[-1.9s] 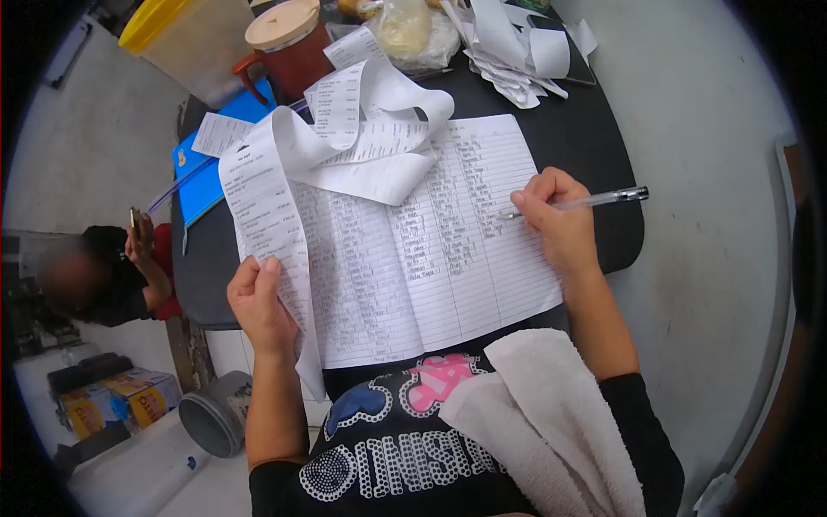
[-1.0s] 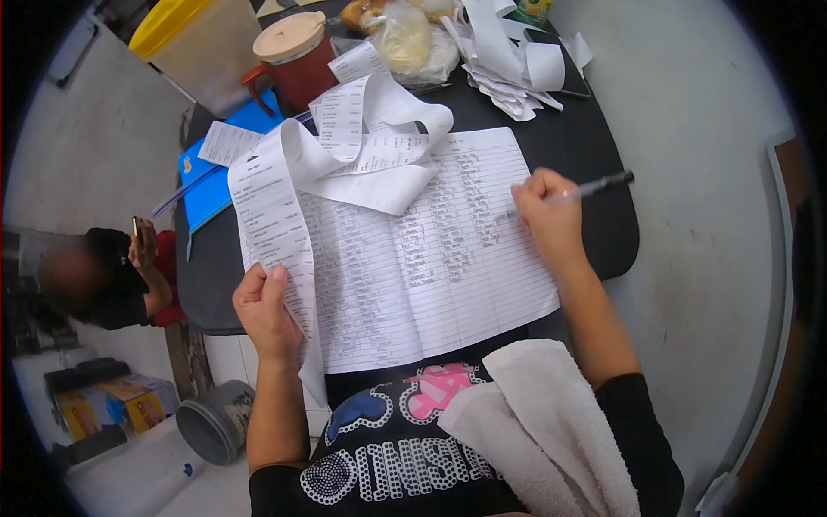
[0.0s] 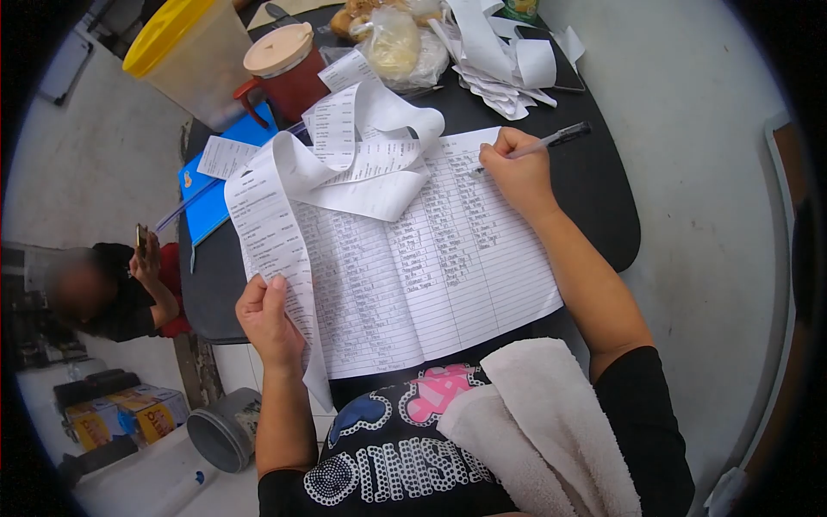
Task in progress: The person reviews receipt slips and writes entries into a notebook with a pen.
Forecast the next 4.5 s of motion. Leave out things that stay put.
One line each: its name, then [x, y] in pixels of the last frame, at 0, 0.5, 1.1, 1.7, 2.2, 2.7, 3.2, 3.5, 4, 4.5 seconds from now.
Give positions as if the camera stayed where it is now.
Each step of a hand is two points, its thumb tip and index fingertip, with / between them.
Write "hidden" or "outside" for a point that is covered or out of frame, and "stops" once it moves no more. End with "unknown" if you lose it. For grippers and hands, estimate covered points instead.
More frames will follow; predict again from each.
clear pen with black cap: [535, 147] [551, 152] [356, 282] [341, 259] [338, 225] [336, 228] [354, 236] [460, 270] [574, 247] [571, 239]
long white receipt strip: [271, 240] [283, 249] [264, 272] [257, 264] [249, 246] [237, 255] [257, 280] [268, 250] stops
left hand: [273, 281]/[284, 268] [282, 279]/[288, 269] [262, 299]/[272, 292] [290, 337]/[285, 310] [309, 395]/[296, 358] [252, 337]/[245, 312] [233, 287]/[236, 274] [256, 288]/[257, 273] [262, 283]/[268, 274] [267, 287]/[270, 276]
right hand: [483, 150]/[503, 164] [495, 126]/[495, 140] [274, 288]/[286, 280] [260, 271]/[263, 262] [249, 237]/[254, 236] [241, 247]/[244, 242] [259, 256]/[266, 254] [375, 228]/[353, 257] [534, 226]/[536, 235] [511, 238]/[529, 237]

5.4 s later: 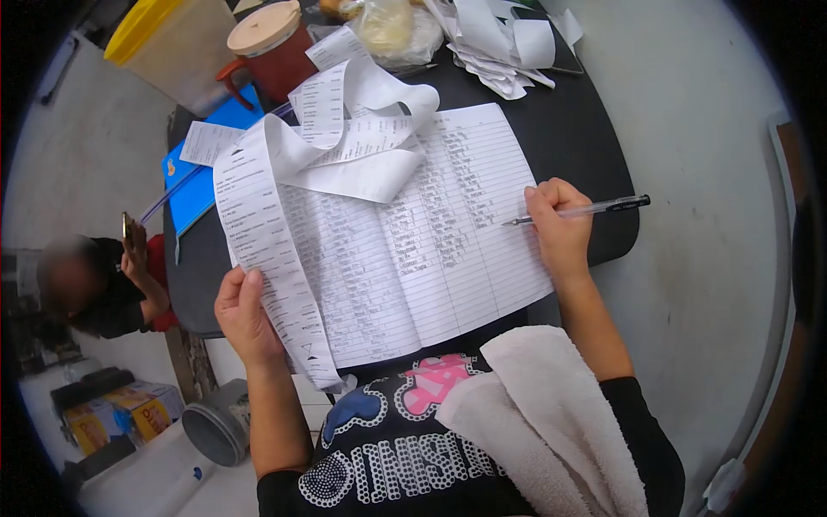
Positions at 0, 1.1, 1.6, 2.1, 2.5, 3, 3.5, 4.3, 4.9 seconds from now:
clear pen with black cap: [579, 211] [573, 205] [569, 209] [567, 210] [557, 210] [555, 211] [556, 212] [559, 212] [567, 210]
right hand: [528, 192]/[545, 218] [520, 190]/[539, 215] [510, 196]/[530, 220] [507, 196]/[527, 220] [498, 200]/[520, 221] [497, 202]/[518, 220] [500, 202]/[521, 221] [503, 202]/[524, 221] [510, 200]/[530, 219]

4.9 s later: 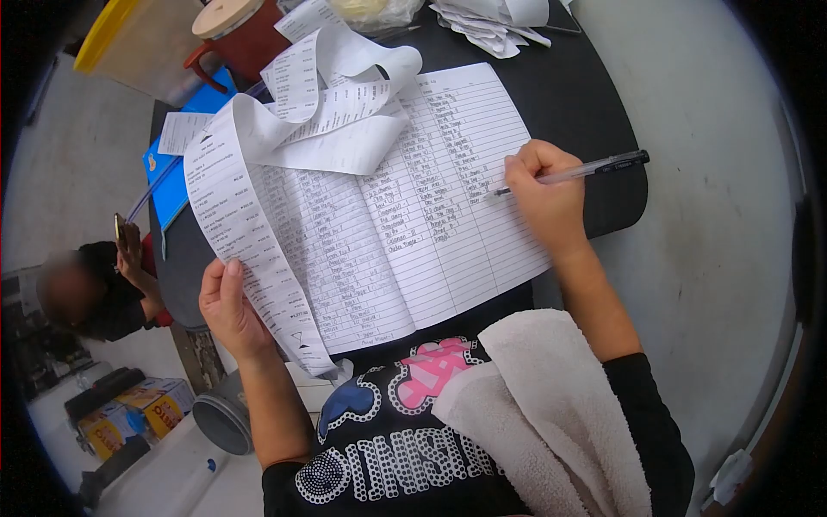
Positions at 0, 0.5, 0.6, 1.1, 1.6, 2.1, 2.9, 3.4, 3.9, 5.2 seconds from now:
long white receipt strip: [234, 218] [234, 218] [234, 218] [236, 218] [236, 218] [236, 218] [236, 219] [244, 222] [243, 233] [260, 227]
right hand: [506, 165]/[530, 186] [505, 165]/[529, 185] [506, 165]/[530, 185] [509, 162]/[534, 184] [509, 164]/[533, 185] [511, 163]/[533, 185] [515, 161]/[536, 181] [520, 162]/[538, 184] stops

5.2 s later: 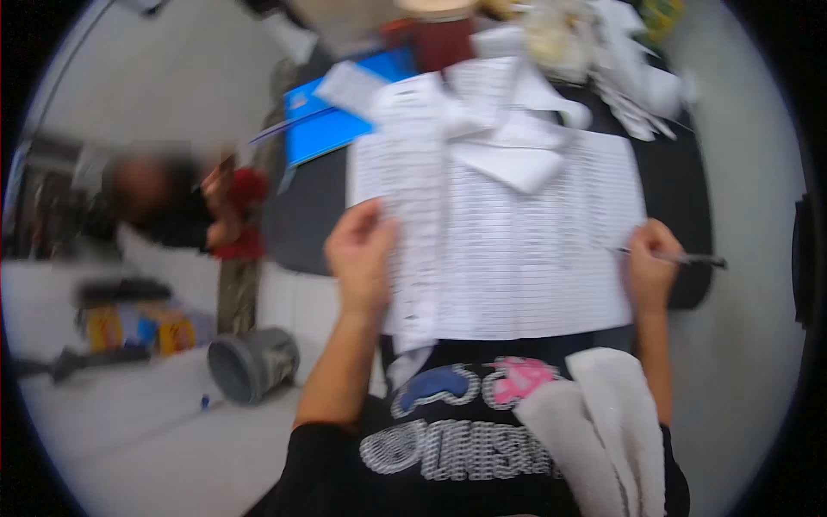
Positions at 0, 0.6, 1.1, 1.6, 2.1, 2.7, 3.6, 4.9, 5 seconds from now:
clear pen with black cap: [675, 257] [678, 257] [679, 257] [649, 403] [698, 391] [749, 371] [669, 250] [663, 257] [663, 257]
long white receipt strip: [416, 200] [397, 185] stops
right hand: [637, 231]/[644, 253] [639, 229]/[647, 252] [641, 228]/[650, 252] [589, 337]/[580, 323] [598, 503]/[613, 490] [722, 383]/[716, 371] [627, 229]/[639, 250] [619, 236]/[631, 256] [619, 236]/[632, 256]

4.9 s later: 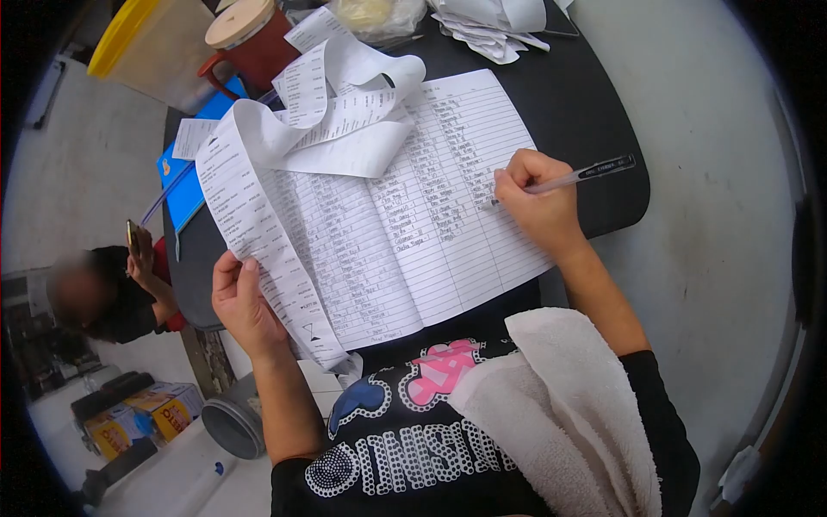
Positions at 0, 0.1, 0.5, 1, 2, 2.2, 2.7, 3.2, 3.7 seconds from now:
clear pen with black cap: [563, 181] [564, 181] [566, 183] [570, 181] [574, 178] [574, 180] [574, 180] [578, 182] [583, 172]
right hand: [499, 178]/[522, 194] [500, 178]/[523, 194] [501, 178]/[525, 194] [506, 176]/[530, 193] [513, 174]/[533, 190] [512, 176]/[532, 193] [516, 173]/[537, 191] [517, 172]/[538, 192] [522, 164]/[540, 182]

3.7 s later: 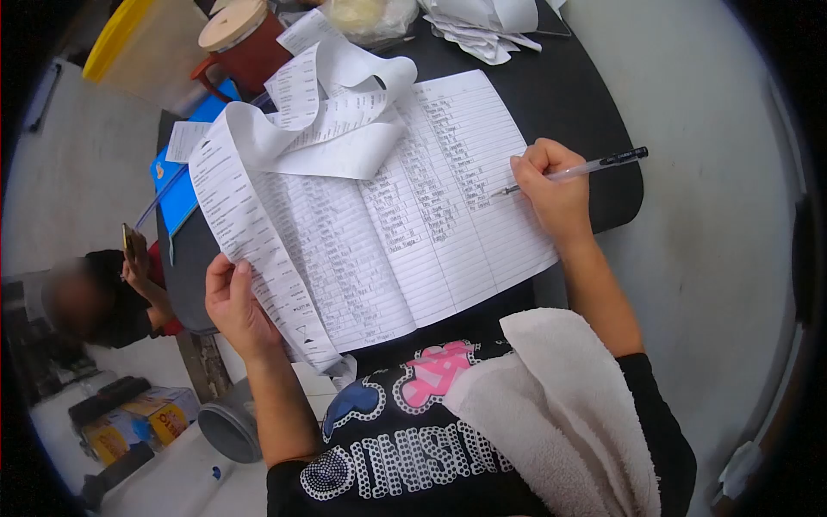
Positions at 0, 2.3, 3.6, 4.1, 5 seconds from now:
clear pen with black cap: [575, 171] [559, 189] stops
right hand: [514, 164]/[532, 182] [494, 185]/[514, 202] [495, 186]/[516, 204] [497, 187]/[519, 205] [502, 184]/[524, 203]

